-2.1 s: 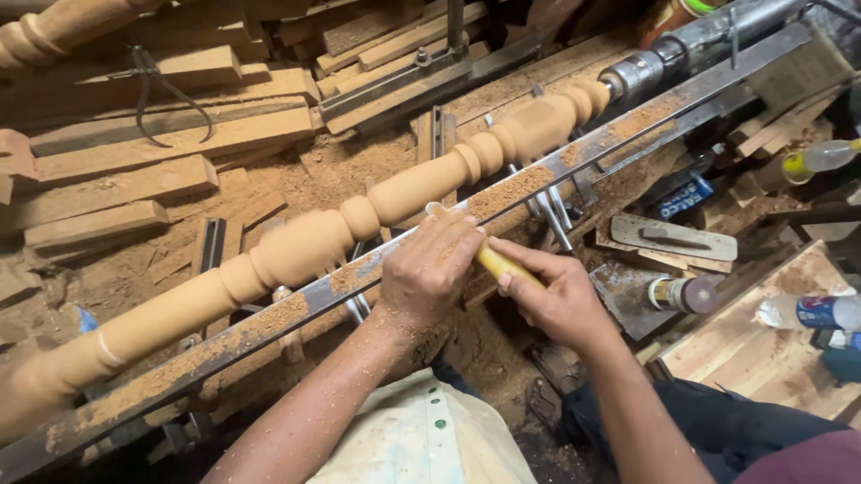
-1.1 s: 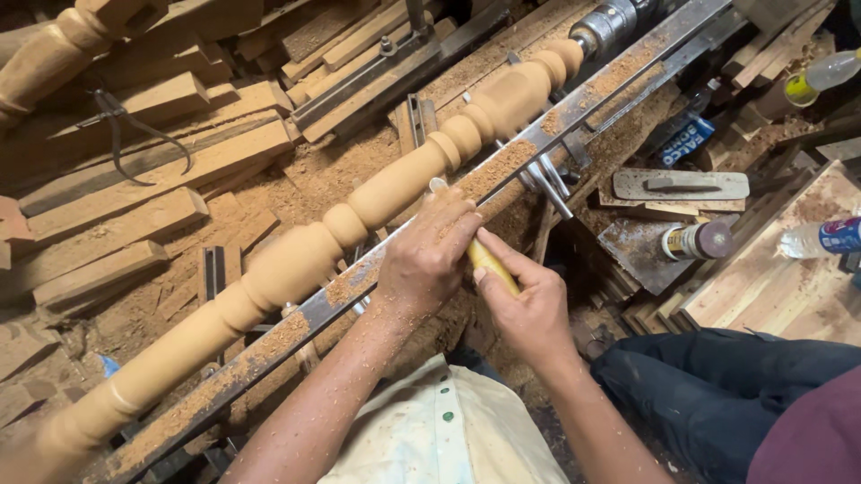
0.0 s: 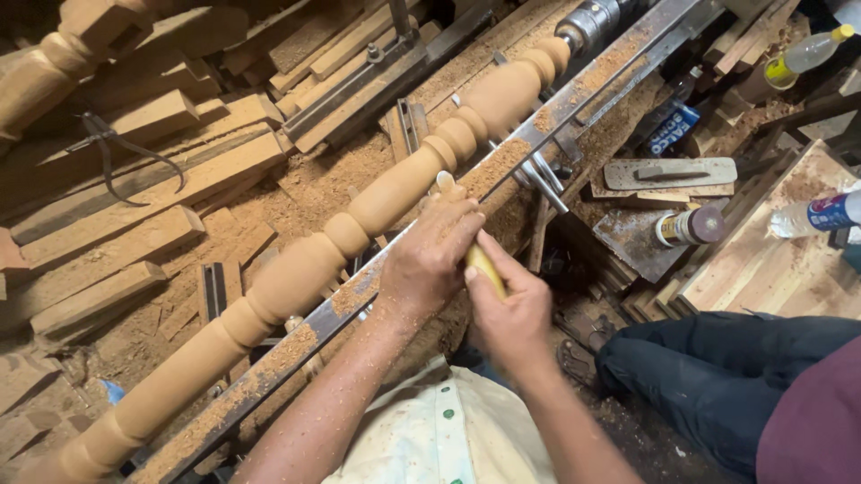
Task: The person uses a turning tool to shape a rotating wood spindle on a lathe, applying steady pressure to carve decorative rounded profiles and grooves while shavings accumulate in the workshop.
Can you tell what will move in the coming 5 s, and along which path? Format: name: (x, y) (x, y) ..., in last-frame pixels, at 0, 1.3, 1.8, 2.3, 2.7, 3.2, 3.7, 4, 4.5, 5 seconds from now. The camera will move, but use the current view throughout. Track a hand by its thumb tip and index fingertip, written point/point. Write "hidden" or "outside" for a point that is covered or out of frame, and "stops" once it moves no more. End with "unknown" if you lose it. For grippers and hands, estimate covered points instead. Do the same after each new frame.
yellow-handled turning gouge: (478, 258) (496, 251) (490, 251) (448, 378) outside (272, 479) (278, 440) (282, 436) (295, 421) (305, 413)
left hand: (469, 240)/(477, 212) (489, 231)/(495, 203) (494, 231)/(499, 195) (415, 402)/(407, 382) outside (248, 479)/(234, 472) (264, 431)/(250, 420) (263, 432)/(248, 418) (253, 428)/(252, 410) (268, 430)/(253, 417)
right hand: (472, 270)/(481, 233) (498, 275)/(498, 242) (488, 276)/(490, 240) (483, 376)/(457, 339) outside outside/(297, 432) (285, 465)/(295, 407) (295, 457)/(299, 402) (319, 436)/(313, 387) (342, 421)/(323, 376)

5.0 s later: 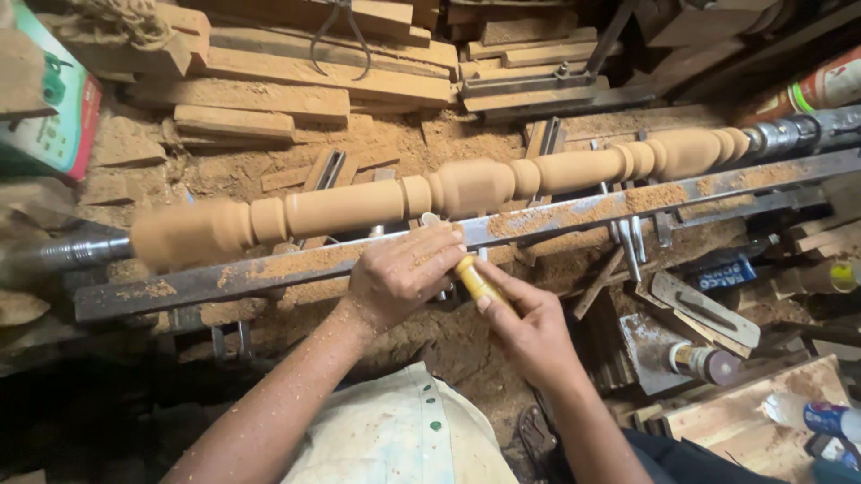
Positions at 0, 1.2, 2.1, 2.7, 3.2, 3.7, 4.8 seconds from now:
yellow-handled turning gouge: (471, 277) (437, 302) (447, 281) (441, 285) (449, 277) (441, 279) (370, 320)
left hand: (451, 268)/(457, 249) (434, 283)/(442, 266) (426, 269)/(440, 250) (421, 272)/(436, 251) (425, 264)/(435, 247) (423, 263)/(431, 245) (355, 301)/(362, 282)
right hand: (483, 304)/(477, 264) (432, 324)/(441, 284) (455, 306)/(450, 267) (444, 311)/(445, 273) (465, 305)/(454, 267) (451, 308)/(445, 269) (377, 343)/(382, 301)

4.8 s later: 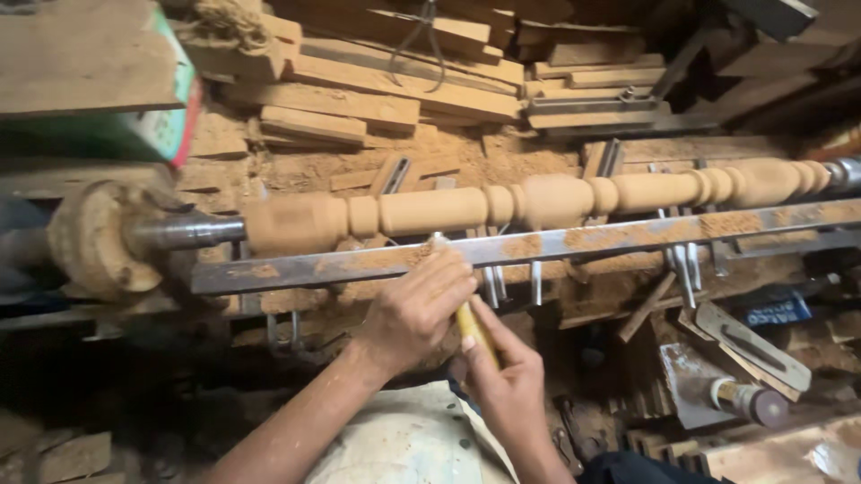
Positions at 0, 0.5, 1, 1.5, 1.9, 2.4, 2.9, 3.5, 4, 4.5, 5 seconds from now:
yellow-handled turning gouge: (464, 316) (415, 304) (393, 306) (420, 294) (415, 297) (383, 311) (412, 297) (433, 290) (426, 286) (400, 297) (387, 306)
left hand: (457, 296)/(467, 279) (394, 290)/(408, 269) (390, 283)/(401, 270) (403, 284)/(411, 264) (399, 289)/(414, 266) (386, 297)/(394, 280) (395, 279)/(411, 264) (410, 280)/(419, 264) (404, 271)/(413, 251) (383, 272)/(402, 259) (389, 285)/(398, 267)
right hand: (465, 339)/(469, 300) (421, 327)/(427, 292) (388, 328)/(412, 292) (435, 323)/(437, 284) (420, 329)/(426, 291) (376, 329)/(403, 295) (414, 330)/(426, 290) (448, 319)/(445, 282) (443, 320)/(444, 283) (401, 326)/(416, 291) (380, 323)/(405, 290)

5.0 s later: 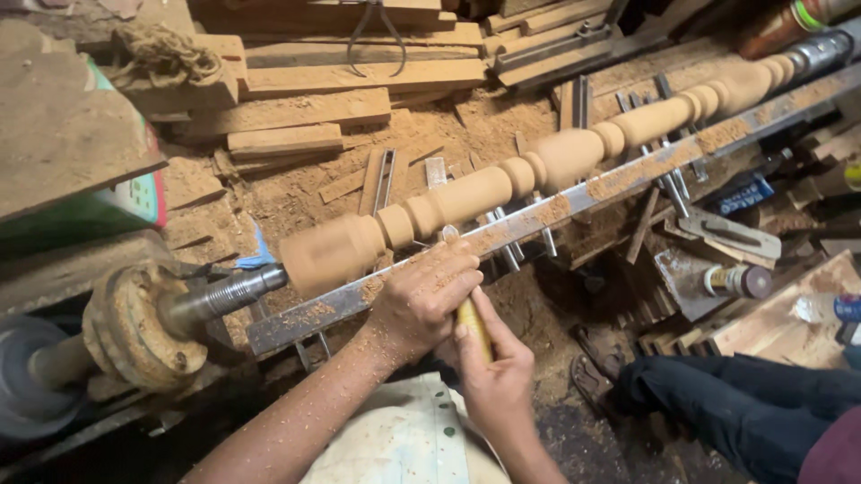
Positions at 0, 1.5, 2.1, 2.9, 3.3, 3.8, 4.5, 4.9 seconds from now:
yellow-handled turning gouge: (467, 311) (497, 292) (496, 283) (475, 301) (459, 318) (476, 301) (491, 287) (496, 282)
left hand: (468, 291)/(473, 271) (478, 284)/(483, 263) (474, 277)/(481, 255) (456, 288)/(471, 268) (465, 295)/(469, 277) (461, 287)/(475, 265) (476, 275)/(483, 255) (482, 264)/(485, 251)
right hand: (462, 327)/(471, 288) (511, 310)/(494, 273) (511, 303)/(493, 267) (482, 323)/(481, 285) (458, 332)/(468, 296) (478, 325)/(483, 284) (505, 308)/(493, 268) (515, 303)/(497, 266)

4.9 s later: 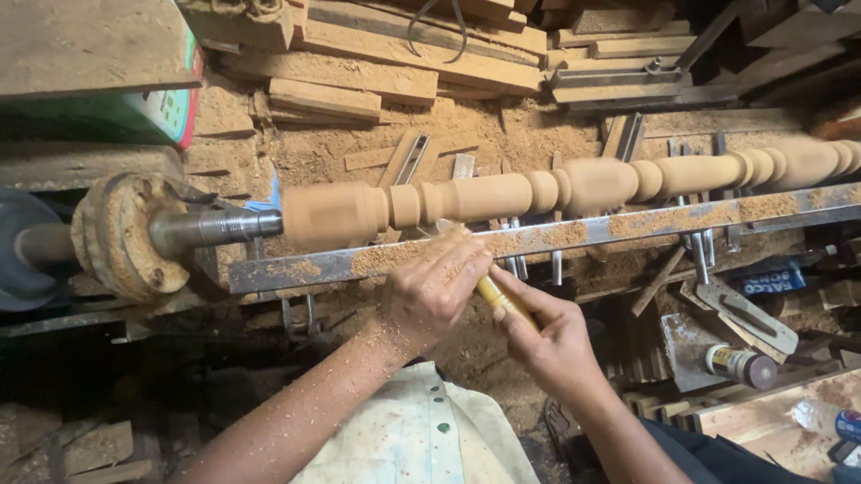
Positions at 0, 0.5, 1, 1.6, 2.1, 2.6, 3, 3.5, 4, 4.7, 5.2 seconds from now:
yellow-handled turning gouge: (487, 288) (491, 284) (495, 318) (481, 299) (494, 291) (495, 286) (493, 283) (481, 304) (485, 300) (504, 293) (513, 286)
left hand: (476, 265)/(483, 252) (474, 266)/(482, 251) (497, 295)/(505, 280) (476, 279)/(489, 260) (483, 270)/(491, 254) (478, 270)/(486, 250) (476, 267)/(484, 247) (482, 281)/(491, 269) (480, 276)/(497, 264) (494, 273)/(504, 257) (498, 269)/(506, 252)
right hand: (500, 315)/(493, 273) (508, 309)/(498, 268) (492, 352)/(504, 301) (480, 327)/(488, 285) (503, 320)/(499, 278) (512, 308)/(499, 271) (508, 309)/(495, 270) (476, 323)/(488, 280) (483, 328)/(494, 287) (510, 320)/(507, 278) (523, 308)/(513, 269)

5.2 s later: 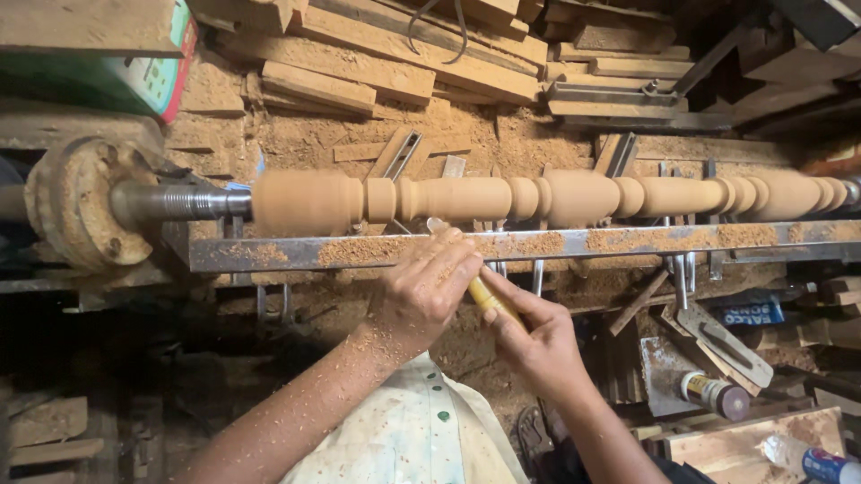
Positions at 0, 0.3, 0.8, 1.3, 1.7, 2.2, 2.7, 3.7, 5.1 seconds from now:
yellow-handled turning gouge: (479, 289) (482, 283) (446, 309) (463, 300) (477, 296) (479, 291) (443, 307) (477, 287) (486, 299)
left hand: (464, 270)/(474, 253) (461, 269)/(469, 253) (452, 294)/(464, 279) (457, 277)/(471, 265) (462, 273)/(476, 257) (470, 258)/(476, 246) (443, 285)/(461, 271) (459, 266)/(469, 248) (480, 275)/(491, 264)
right hand: (489, 314)/(484, 273) (499, 304)/(485, 266) (436, 335)/(458, 295) (461, 329)/(472, 287) (480, 323)/(482, 281) (491, 315)/(485, 272) (434, 329)/(454, 289) (488, 310)/(480, 268) (484, 325)/(491, 282)

